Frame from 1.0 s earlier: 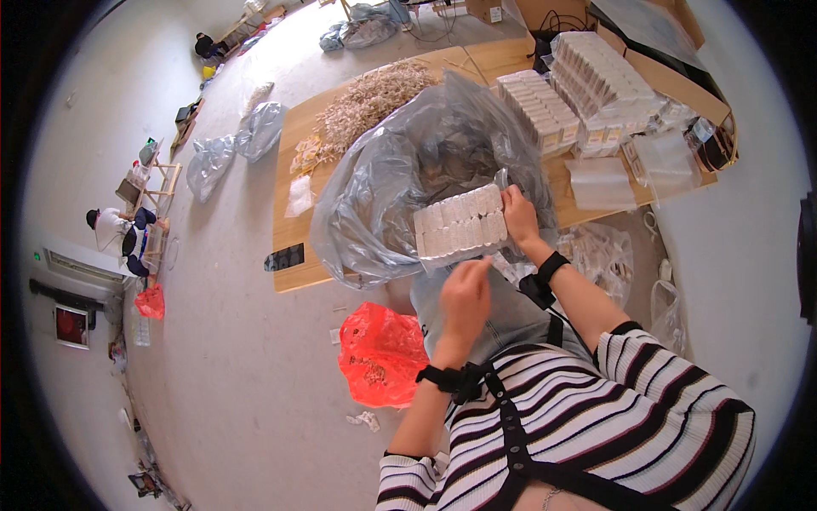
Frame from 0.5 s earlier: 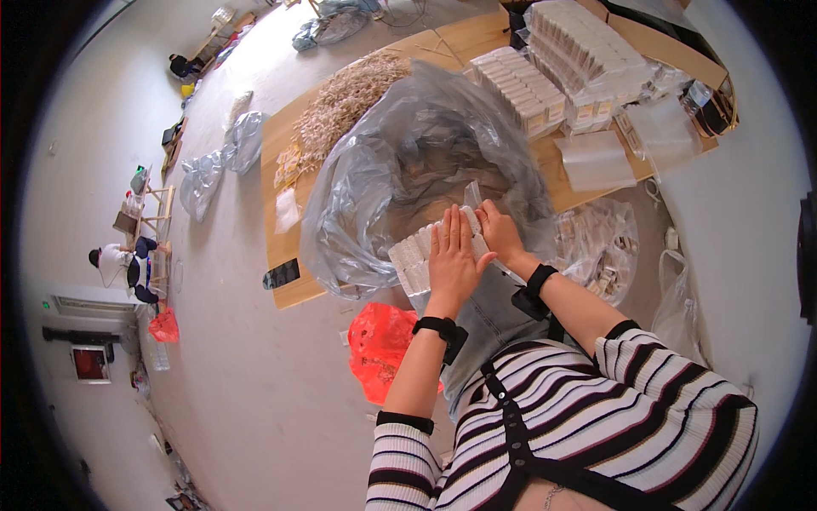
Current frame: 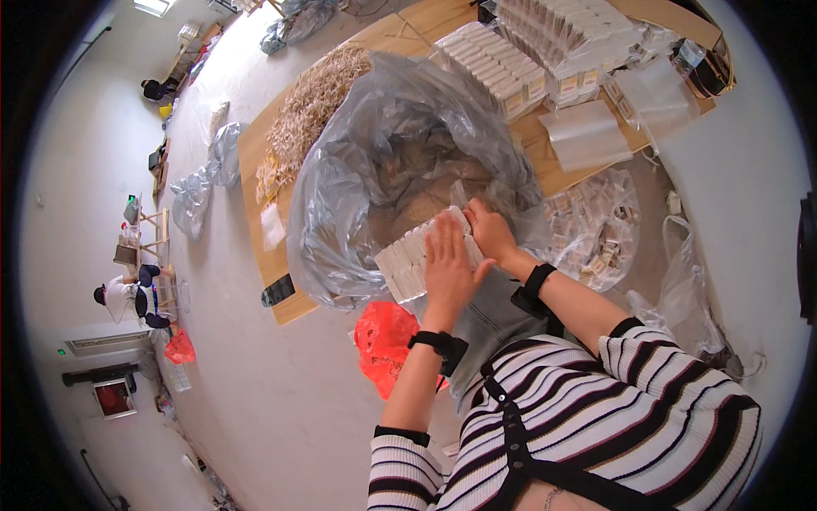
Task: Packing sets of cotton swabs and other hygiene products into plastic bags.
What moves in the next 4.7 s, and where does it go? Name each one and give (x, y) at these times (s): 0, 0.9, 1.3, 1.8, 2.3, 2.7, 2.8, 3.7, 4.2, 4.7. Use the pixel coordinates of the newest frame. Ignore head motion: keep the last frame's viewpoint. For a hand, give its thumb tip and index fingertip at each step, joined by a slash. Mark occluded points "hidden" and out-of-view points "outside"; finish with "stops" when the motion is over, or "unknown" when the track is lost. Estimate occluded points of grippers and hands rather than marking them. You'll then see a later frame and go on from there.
clear bag of cotton swab packs: (424, 257) (423, 237) (429, 204) (429, 206) (428, 205) (413, 209) (405, 213) (412, 211) (400, 219) (394, 225)
left hand: (495, 260)/(455, 218) (382, 258)/(345, 247) (415, 202)/(387, 183) (412, 211)/(379, 190) (442, 198)/(412, 169) (466, 199)/(432, 166) (463, 200)/(425, 168) (389, 255)/(358, 248) (347, 216)/(311, 206) (356, 228)/(344, 224)
right hand: (466, 209)/(471, 211) (458, 187)/(461, 188) (467, 171)/(468, 173) (470, 176)/(469, 176) (470, 177)/(470, 177) (462, 180)/(464, 181) (451, 187)/(453, 187) (454, 181)/(456, 180) (374, 192)/(371, 183) (411, 204)/(403, 191)

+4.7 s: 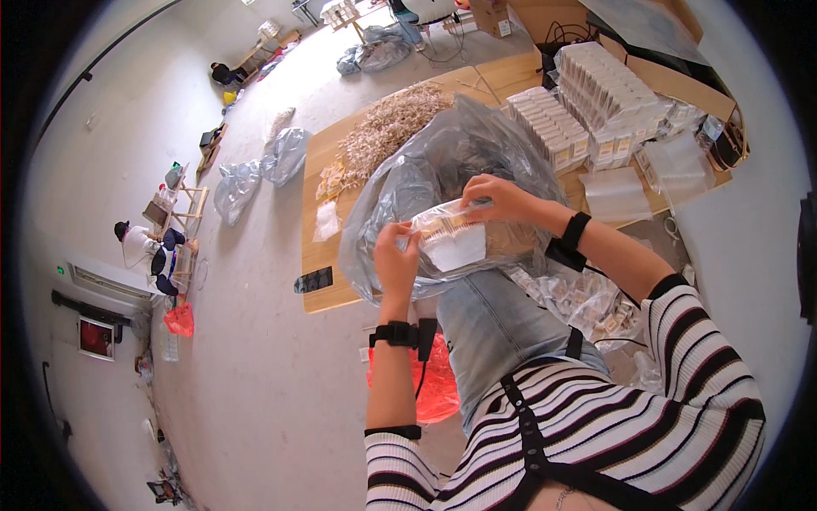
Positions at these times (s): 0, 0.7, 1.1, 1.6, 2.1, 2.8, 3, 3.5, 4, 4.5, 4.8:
clear bag of cotton swab packs: (449, 236) (452, 236) (447, 221) (471, 222) (570, 232) (591, 133) (572, 99) (560, 105) stops
left hand: (415, 233)/(405, 228) (442, 245)/(442, 235) (440, 244)/(438, 236) (441, 243)/(443, 229) (481, 244)/(499, 222) (467, 231)/(443, 166) unknown
right hand: (469, 220)/(465, 208) (463, 231)/(460, 223) (458, 231)/(455, 224) (455, 232)/(452, 220) (547, 257)/(494, 279) (596, 185)/(570, 173) (570, 124)/(572, 129) (554, 143)/(558, 156) (553, 143)/(545, 149) (595, 279)/(590, 280) (579, 254)/(593, 241)

